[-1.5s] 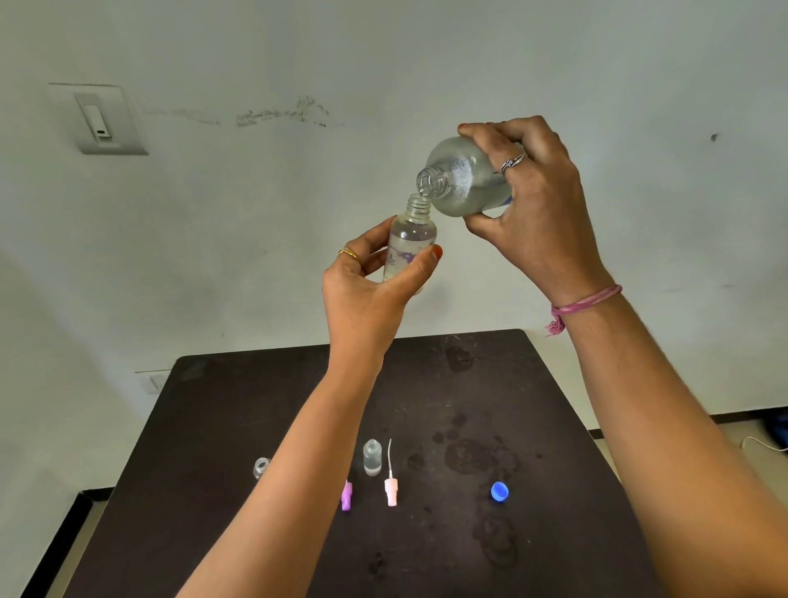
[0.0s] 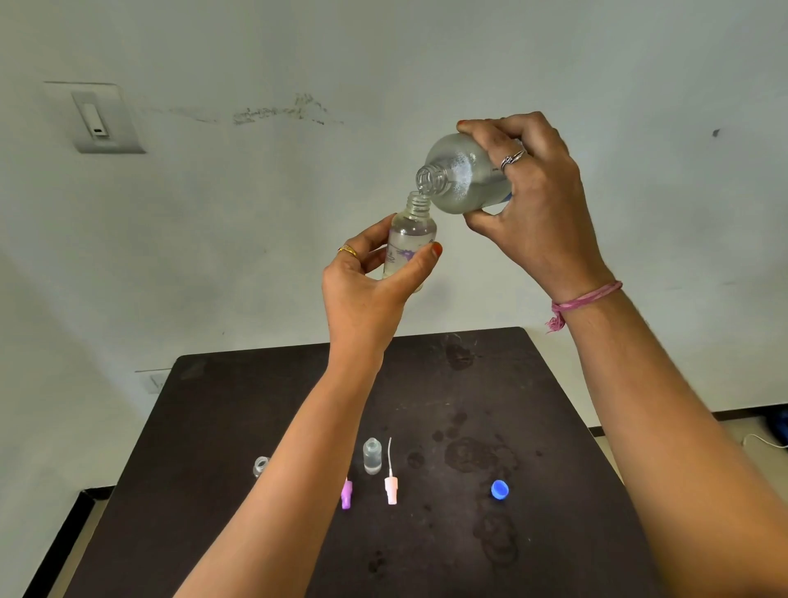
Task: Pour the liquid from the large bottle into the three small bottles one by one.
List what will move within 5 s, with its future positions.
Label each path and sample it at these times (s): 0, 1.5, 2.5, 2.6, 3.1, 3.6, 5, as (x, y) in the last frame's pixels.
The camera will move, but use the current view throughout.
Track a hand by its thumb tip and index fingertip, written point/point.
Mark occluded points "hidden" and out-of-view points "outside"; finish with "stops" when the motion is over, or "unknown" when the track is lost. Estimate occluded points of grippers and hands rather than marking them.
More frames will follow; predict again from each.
large clear bottle with blue label: (472, 173) (481, 170) (482, 173) (483, 175) (475, 206) (467, 293) (405, 402)
small clear bottle with purple print: (410, 242) (418, 239) (421, 241) (421, 241) (415, 253) (394, 314) (320, 470)
left hand: (432, 241)/(397, 216) (442, 241)/(407, 216) (445, 244)/(410, 221) (444, 244)/(410, 221) (439, 258)/(409, 235) (414, 323)/(386, 297) (331, 475)/(310, 458)
right hand: (470, 208)/(469, 125) (482, 204)/(478, 123) (482, 208)/(482, 127) (482, 209)/(483, 127) (465, 240)/(476, 168) (450, 309)/(466, 258) (387, 412)/(413, 373)

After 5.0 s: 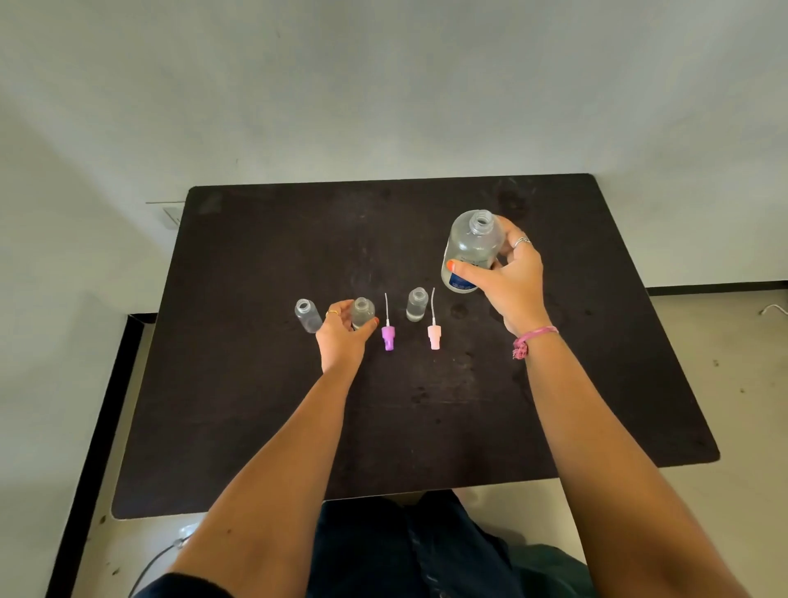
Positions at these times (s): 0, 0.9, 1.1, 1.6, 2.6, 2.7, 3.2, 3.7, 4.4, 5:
large clear bottle with blue label: (470, 252) (462, 250) (461, 248) (462, 242) (594, 18) outside outside outside outside outside
small slim frosted bottle: (308, 316) (308, 316) (308, 316) (304, 316) (471, 29) (497, 5) outside outside outside outside
left hand: (376, 320)/(352, 303) (334, 314)/(324, 289) (327, 322)/(297, 285) (317, 321)/(302, 302) (475, 54)/(439, 18) (503, 32)/outside outside outside outside outside
right hand: (449, 261)/(483, 218) (441, 258)/(476, 219) (440, 255)/(475, 216) (439, 250)/(477, 210) (546, 59)/outside (563, 31)/outside outside outside outside outside

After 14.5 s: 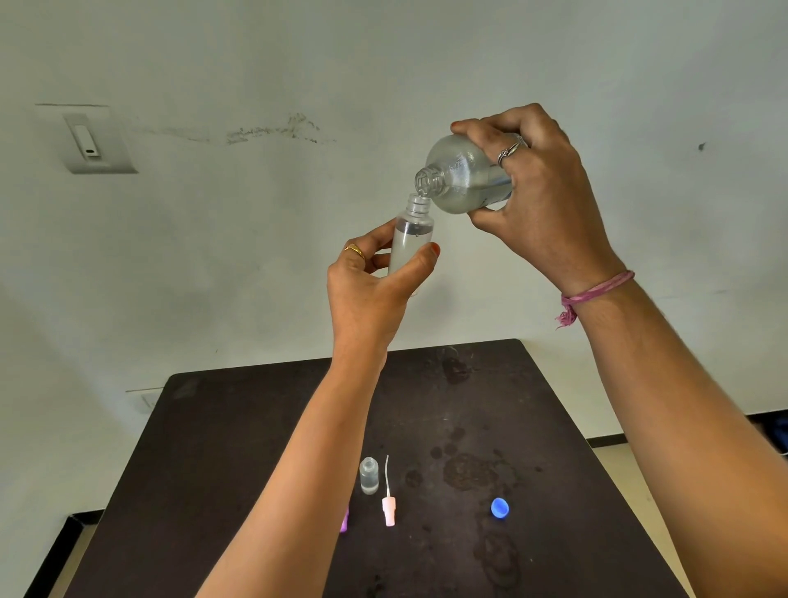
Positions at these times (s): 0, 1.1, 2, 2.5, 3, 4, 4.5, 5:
large clear bottle with blue label: (470, 174) (473, 173) (466, 173) (453, 180) (407, 205) (305, 328) (321, 372) (338, 400)
small slim frosted bottle: (410, 242) (409, 243) (405, 243) (393, 245) (342, 247) (220, 407) (236, 477) (252, 502)
left hand: (431, 243)/(405, 219) (431, 244)/(402, 221) (429, 242)/(400, 216) (416, 242)/(385, 217) (360, 245)/(333, 223) (231, 407)/(213, 386) (245, 481)/(231, 461) (260, 511)/(248, 489)
right hand: (474, 206)/(463, 127) (477, 205)/(466, 125) (471, 204)/(460, 123) (454, 215)/(446, 134) (398, 245)/(403, 169) (280, 343)/(312, 294) (295, 382)/(329, 340) (315, 409)/(349, 368)

